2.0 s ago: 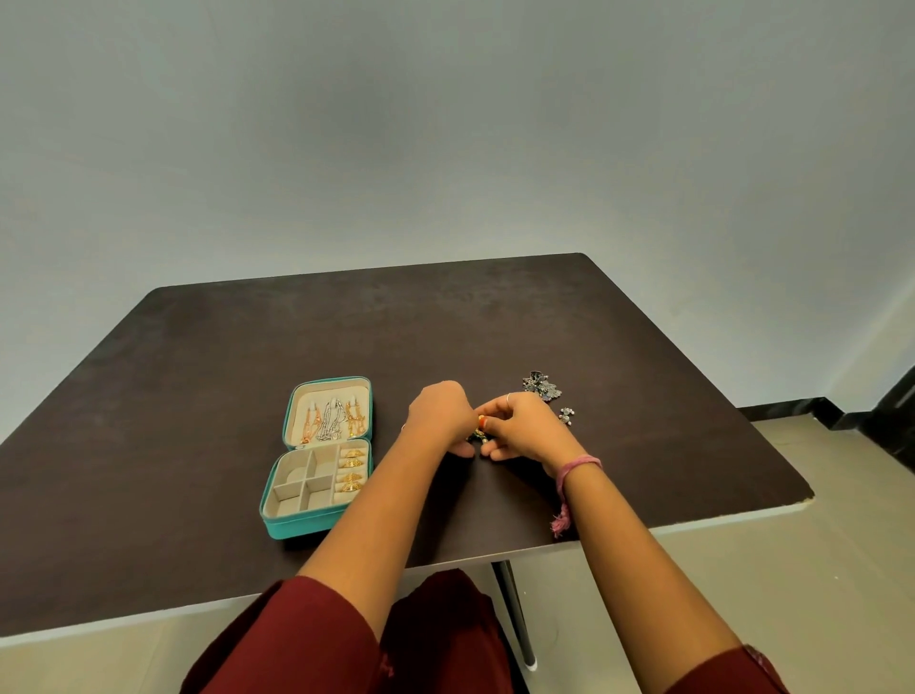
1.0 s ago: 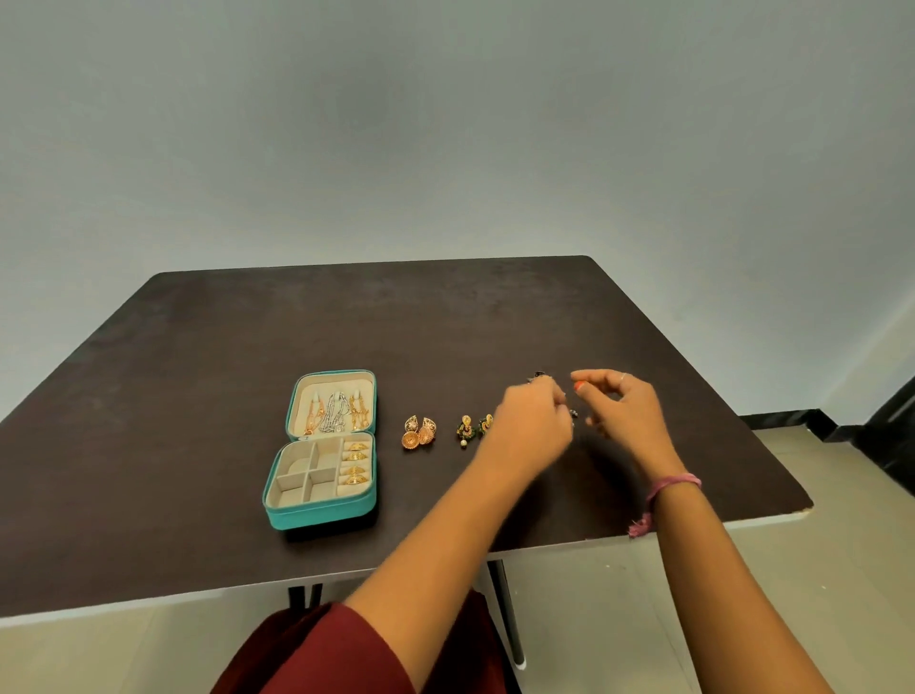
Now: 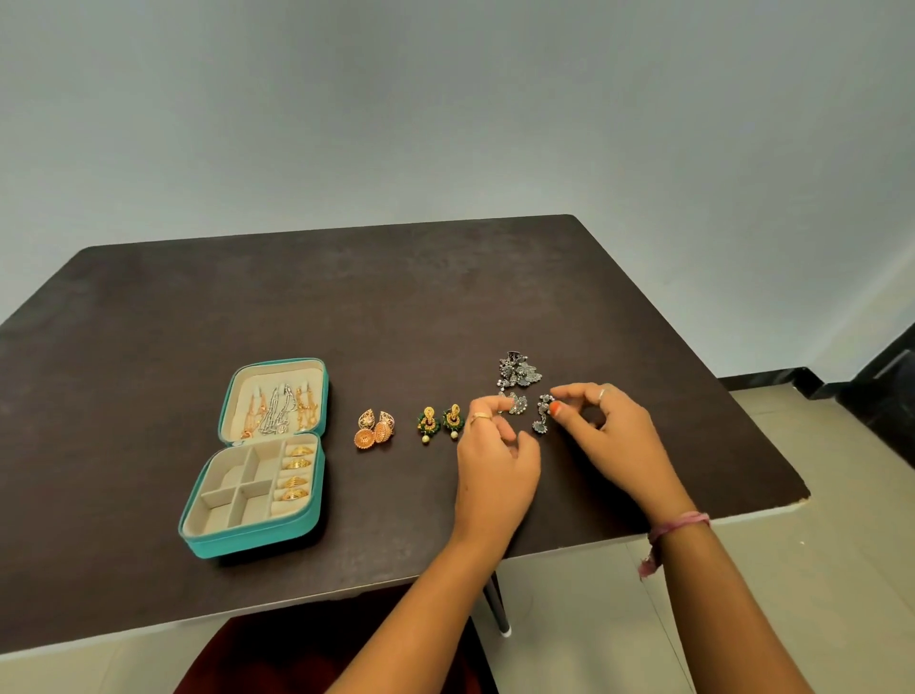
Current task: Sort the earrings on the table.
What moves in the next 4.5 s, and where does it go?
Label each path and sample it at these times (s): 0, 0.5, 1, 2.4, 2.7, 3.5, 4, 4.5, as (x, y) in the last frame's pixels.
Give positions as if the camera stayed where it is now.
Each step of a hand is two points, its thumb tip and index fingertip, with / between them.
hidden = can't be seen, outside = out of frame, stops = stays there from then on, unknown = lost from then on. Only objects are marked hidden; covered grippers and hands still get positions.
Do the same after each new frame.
silver fan-shaped earring: (516, 403) (522, 400) (529, 397) (517, 405) (495, 419) (435, 434) (412, 442) (398, 453)
silver fan-shaped earring: (528, 375) (528, 375) (528, 375) (551, 356) (535, 391) (482, 439) (453, 453) (426, 446)
left hand: (519, 432)/(518, 407) (523, 431)/(528, 410) (528, 409)/(528, 377) (532, 402)/(527, 390) (516, 411)/(506, 395) (470, 437)/(467, 417) (444, 442)/(446, 425) (420, 428)/(417, 412)
right hand: (554, 406)/(549, 393) (527, 400)/(527, 399) (538, 398)/(532, 396) (557, 344)/(544, 342) (540, 379)/(521, 368) (479, 424)/(461, 435) (440, 426)/(426, 450) (425, 419)/(410, 406)

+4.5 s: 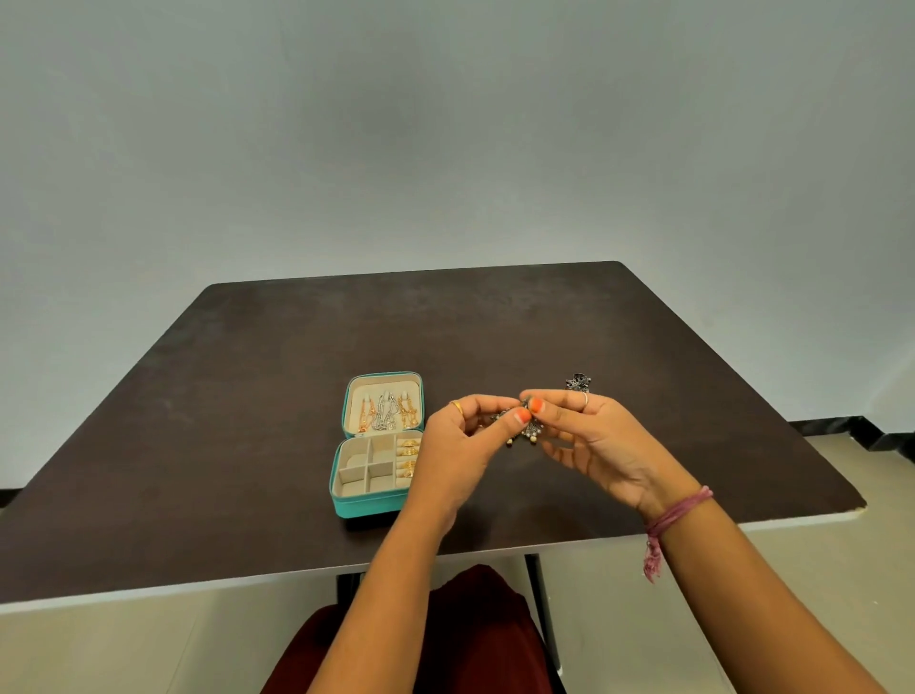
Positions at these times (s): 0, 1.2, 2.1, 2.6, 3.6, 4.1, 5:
silver fan-shaped earring: (509, 432) (471, 454) (467, 464) stops
silver fan-shaped earring: (532, 426) (499, 460) (487, 469) stops
left hand: (526, 413)/(522, 402) (475, 440)/(475, 435) (459, 405)/(465, 408) (605, 437)/(603, 421) (600, 440)/(605, 416) (618, 426)/(618, 416) (603, 423)/(604, 415)
right hand: (532, 405)/(516, 398) (499, 444)/(495, 444) (497, 446)/(492, 451) (588, 403)/(580, 403) (615, 428)/(608, 424) (627, 417)/(611, 425) (579, 393)/(570, 395)

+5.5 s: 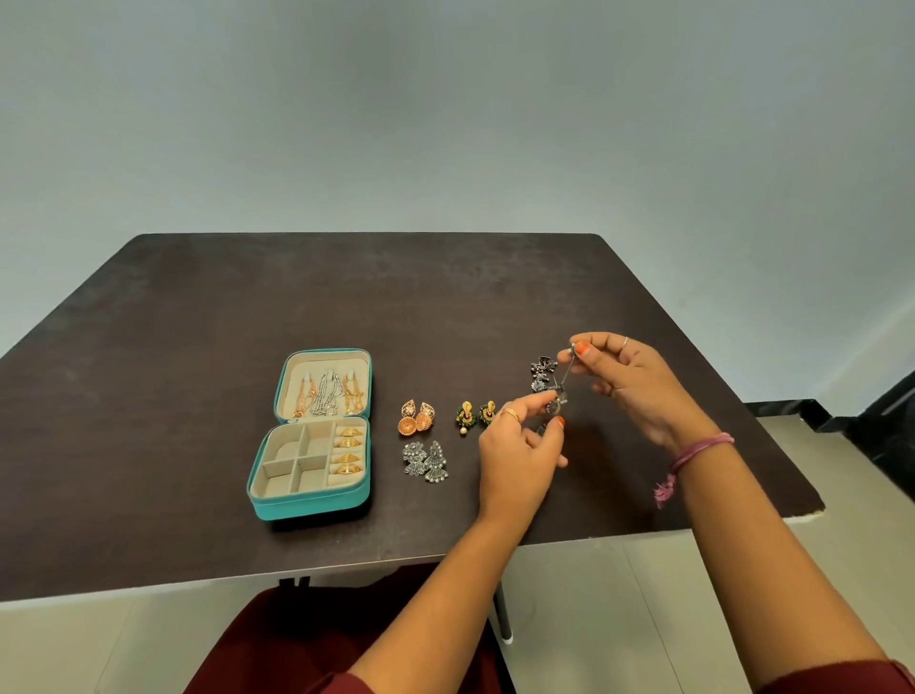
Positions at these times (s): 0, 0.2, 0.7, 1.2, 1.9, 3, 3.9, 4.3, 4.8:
silver dangling earring with round stud: (545, 412) (529, 418) (540, 415) (547, 409) (552, 412) (552, 408) (491, 425) (468, 449) (474, 466)
silver dangling earring with round stud: (566, 372) (561, 374) (565, 384) (572, 384) (573, 409) (589, 389) (542, 412) (505, 440) (496, 456)
left hand: (554, 419)/(557, 394) (547, 414)/(539, 384) (562, 415)/(545, 381) (562, 411)/(556, 396) (570, 418)/(558, 392) (545, 421)/(554, 396) (478, 415)/(504, 393) (469, 420)/(479, 411) (476, 442)/(485, 435)
right hand: (576, 344)/(567, 340) (579, 343)/(568, 339) (581, 352)/(569, 345) (588, 371)/(574, 364) (581, 390)/(570, 382) (604, 358)/(592, 341) (572, 364)/(539, 380) (524, 400)/(498, 404) (513, 422)/(491, 427)

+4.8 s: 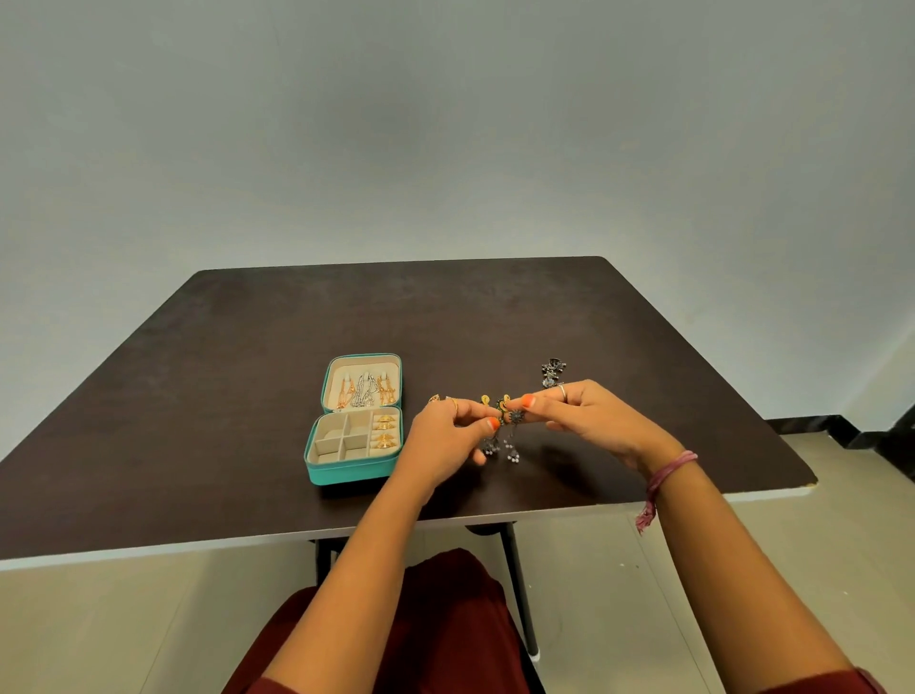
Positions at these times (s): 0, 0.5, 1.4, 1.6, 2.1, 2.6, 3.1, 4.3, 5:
dark silver chain-drop earring: hidden hidden (553, 383) (553, 383) (557, 384) (558, 384) (555, 372) (556, 368) (565, 364)
dark silver chain-drop earring: hidden hidden (557, 365) (557, 365) (561, 360) (573, 352) (586, 363) stops
left hand: (494, 420)/(501, 414) (488, 422)/(503, 425) (511, 368)/(525, 366) (527, 361)/(540, 356) (538, 378)/(552, 379) (535, 371)/(552, 369) (563, 365)/(556, 346) (569, 349)/(564, 335) (578, 350)/(575, 333)
right hand: (524, 399)/(505, 405) (520, 415)/(500, 418) (594, 392)/(582, 384) (583, 377)/(575, 371) (558, 344)/(553, 347) (574, 341)/(568, 346) (593, 351)/(585, 354) (595, 339)/(582, 338) (599, 341)/(577, 341)

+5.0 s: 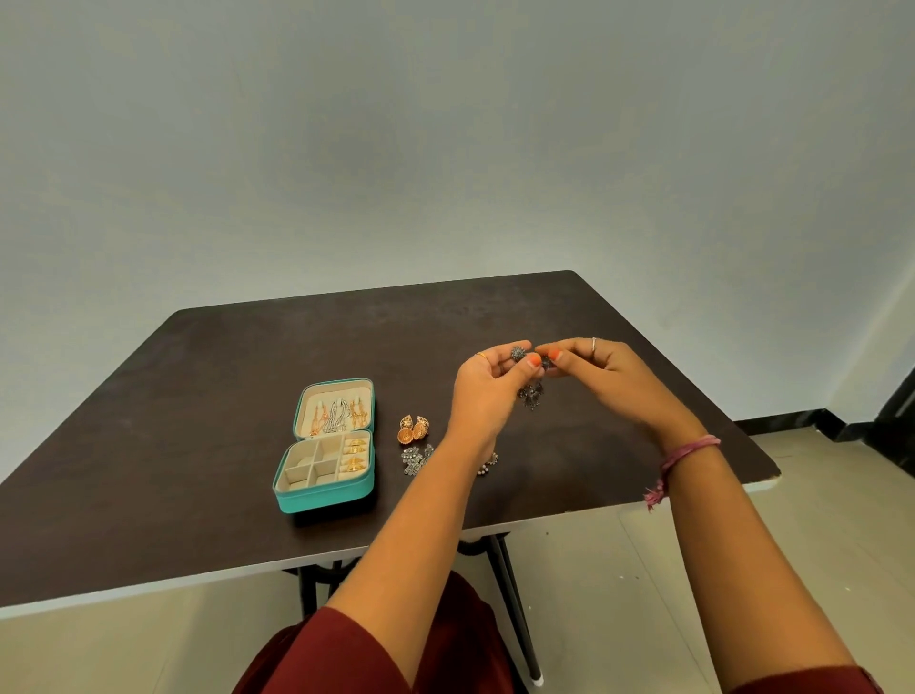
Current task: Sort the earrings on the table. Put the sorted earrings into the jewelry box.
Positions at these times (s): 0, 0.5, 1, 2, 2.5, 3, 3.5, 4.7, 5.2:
dark silver chain-drop earring: (523, 376) (515, 374) (512, 370) (511, 396) (516, 414) stops
dark silver chain-drop earring: (539, 378) (542, 379) (543, 373) (535, 384) (527, 409) (527, 422) stops
left hand: (534, 362)/(532, 345) (533, 358)/(532, 343) (515, 341)/(531, 332) (511, 374)/(516, 364) (515, 392)/(515, 389) (504, 400)/(510, 404) (493, 388)/(497, 394) (407, 412)/(397, 415) (394, 419)/(398, 421)
right hand: (552, 352)/(533, 353) (547, 362)/(534, 354) (544, 350)/(539, 350) (561, 355)/(532, 352) (552, 373)/(523, 379) (537, 386)/(516, 402) (552, 378)/(524, 390) (422, 408)/(420, 413) (413, 409)/(415, 423)

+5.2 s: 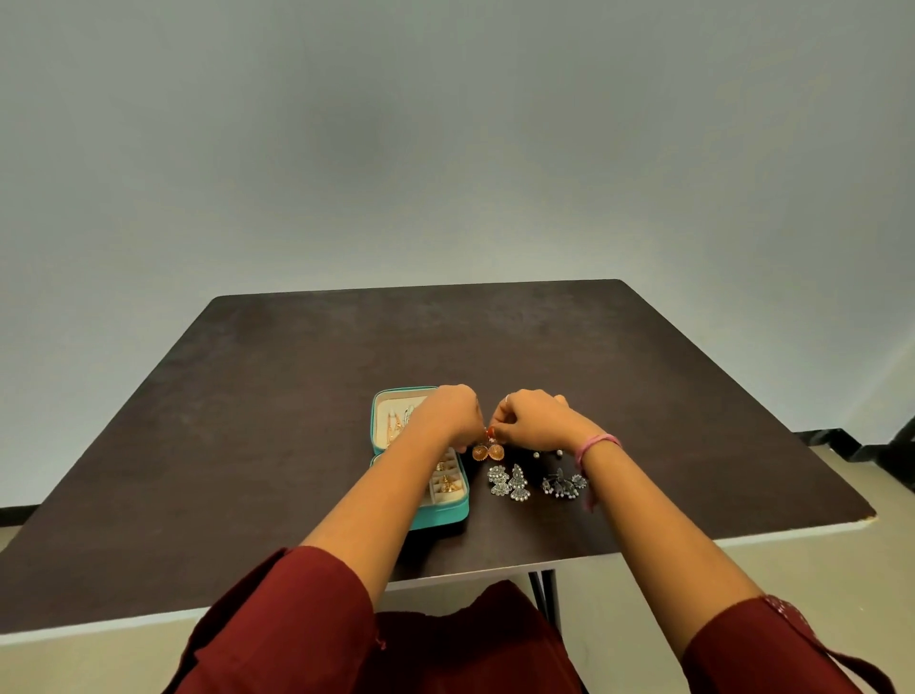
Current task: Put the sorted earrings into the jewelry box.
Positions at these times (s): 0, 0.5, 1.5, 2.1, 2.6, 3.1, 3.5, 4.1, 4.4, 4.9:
peach and gold jhumka earring: (480, 448) (481, 386) (384, 406) (370, 472) (390, 520) (389, 523) stops
peach and gold jhumka earring: (496, 448) (486, 401) (428, 417) (406, 465) (405, 468) (402, 482) (393, 499) (392, 508) (388, 507) hidden
left hand: (473, 433)/(475, 435) (479, 373)/(475, 370) (388, 394)/(393, 377) (379, 477)/(375, 457) (383, 505)/(390, 494) (380, 498)/(383, 505) (379, 507)/(387, 501) (376, 515)/(389, 512) stops
right hand: (496, 425)/(496, 439) (492, 380)/(490, 385) (429, 405)/(424, 389) (415, 450)/(411, 436) (415, 455)/(409, 438) (406, 465)/(401, 450) (399, 483)/(384, 474) (406, 501)/(390, 500) (408, 512)/(397, 491) (386, 497)/(369, 496)

